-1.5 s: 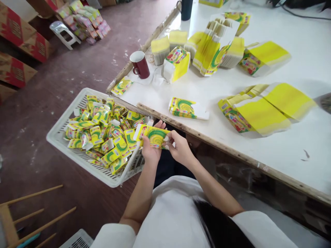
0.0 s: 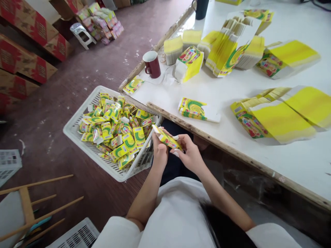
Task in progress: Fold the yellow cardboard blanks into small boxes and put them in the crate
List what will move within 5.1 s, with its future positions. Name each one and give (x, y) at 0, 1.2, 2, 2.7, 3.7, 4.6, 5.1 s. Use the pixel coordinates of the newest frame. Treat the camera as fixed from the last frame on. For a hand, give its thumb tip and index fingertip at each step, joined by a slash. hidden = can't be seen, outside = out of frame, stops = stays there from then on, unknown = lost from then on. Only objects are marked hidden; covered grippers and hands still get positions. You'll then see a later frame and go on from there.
yellow cardboard box blank: (168, 139) (181, 146) (174, 144) (120, 127) hidden hidden hidden
yellow cardboard box blank: (197, 110) (197, 110) (197, 110) (197, 110) (194, 106) (156, 149) (168, 143)
left hand: (161, 142)/(166, 134) (181, 155)/(182, 139) (175, 151)/(171, 137) (149, 133)/(120, 132) (165, 140)/(157, 133) (146, 148)/(165, 140) (142, 141)/(150, 131)
right hand: (170, 150)/(173, 142) (182, 141)/(170, 137) (182, 147)/(173, 139) (202, 117)/(204, 111) (198, 114)/(201, 108) (164, 165)/(169, 152) (186, 143)/(183, 144)

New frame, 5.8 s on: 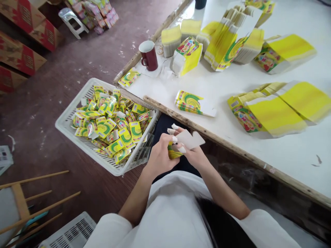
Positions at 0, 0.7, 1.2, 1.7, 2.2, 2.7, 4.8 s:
yellow cardboard box blank: (178, 147) (171, 140) (112, 124) hidden hidden hidden hidden
yellow cardboard box blank: (193, 103) (193, 103) (193, 103) (191, 100) (172, 119) (160, 136) (161, 138)
left hand: (178, 154)/(175, 141) (171, 149)/(169, 133) (121, 130)/(132, 128) (157, 130)/(157, 129) (164, 139)/(163, 130) (158, 135)/(165, 125) (154, 148)/(162, 134)
right hand: (176, 145)/(170, 129) (178, 148)/(173, 143) (195, 111)/(195, 106) (193, 109)/(198, 105) (186, 127)/(186, 126) (170, 148)/(175, 146) (166, 150)/(170, 145)

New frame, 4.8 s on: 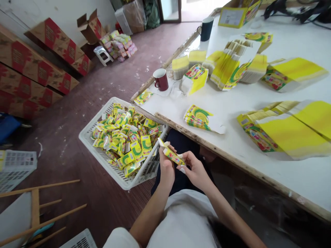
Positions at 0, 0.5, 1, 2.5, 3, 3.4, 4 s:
yellow cardboard box blank: (201, 118) (201, 118) (201, 118) (201, 118) (201, 118) (204, 110) (170, 154)
left hand: (165, 163)/(172, 149) (131, 153)/(144, 145) (181, 169)/(174, 151) (180, 159)/(171, 144) (167, 148)/(154, 139) (173, 154)/(173, 141) (175, 153)/(173, 152)
right hand: (176, 165)/(180, 161) (186, 160)/(185, 163) (184, 159)/(192, 142) (181, 162)/(187, 143) (204, 124)/(207, 120) (202, 123)/(210, 121) (171, 170)/(177, 159)

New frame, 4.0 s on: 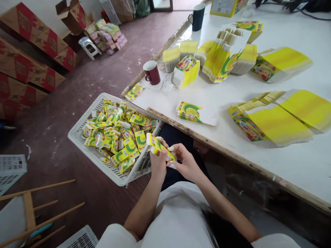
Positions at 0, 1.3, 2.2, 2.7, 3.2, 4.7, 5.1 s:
yellow cardboard box blank: (161, 149) (167, 150) (183, 159) (177, 153) (174, 152) hidden hidden
yellow cardboard box blank: (192, 112) (192, 112) (192, 112) (192, 112) (192, 112) (193, 107) (155, 152)
left hand: (166, 147)/(165, 146) (160, 144)/(161, 144) (183, 168)/(183, 154) (179, 160)/(175, 145) (176, 159)/(173, 144) (160, 149)/(160, 135) (143, 149)/(156, 144)
right hand: (164, 164)/(170, 154) (173, 155)/(175, 157) (180, 154)/(174, 144) (185, 154)/(176, 145) (180, 157)/(172, 151) (194, 122)/(199, 117) (158, 168)/(165, 150)

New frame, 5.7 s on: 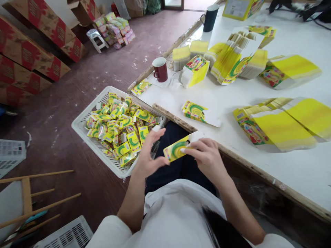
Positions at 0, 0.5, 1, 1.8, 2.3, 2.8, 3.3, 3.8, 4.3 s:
yellow cardboard box blank: (179, 148) (188, 155) (180, 149) (122, 138) hidden hidden hidden hidden hidden
yellow cardboard box blank: (198, 112) (198, 112) (198, 112) (198, 112) (196, 112) (160, 143) (176, 142) (182, 148) (178, 150)
left hand: (174, 160)/(161, 128) (187, 163)/(186, 147) (178, 157)/(178, 141) (131, 142)/(146, 137) (168, 142)/(169, 140) (149, 143)/(164, 140) (161, 140)/(161, 136) (187, 161)/(180, 141) (182, 157)/(176, 139)
right hand: (192, 150)/(181, 153) (184, 148)/(177, 139) (185, 152)/(177, 140) (202, 120)/(204, 115) (201, 121)/(204, 115) (167, 160)/(174, 151) (193, 146)/(189, 145) (186, 147)/(196, 130) (185, 152)/(175, 141)

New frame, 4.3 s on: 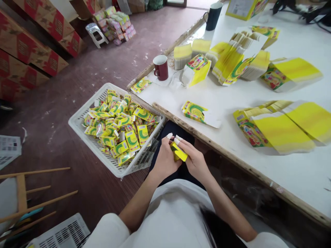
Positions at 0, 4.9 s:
yellow cardboard box blank: (197, 112) (174, 149)
left hand: (181, 157)/(175, 138) (171, 154)/(167, 133)
right hand: (184, 152)/(175, 140) (180, 152)/(177, 154)

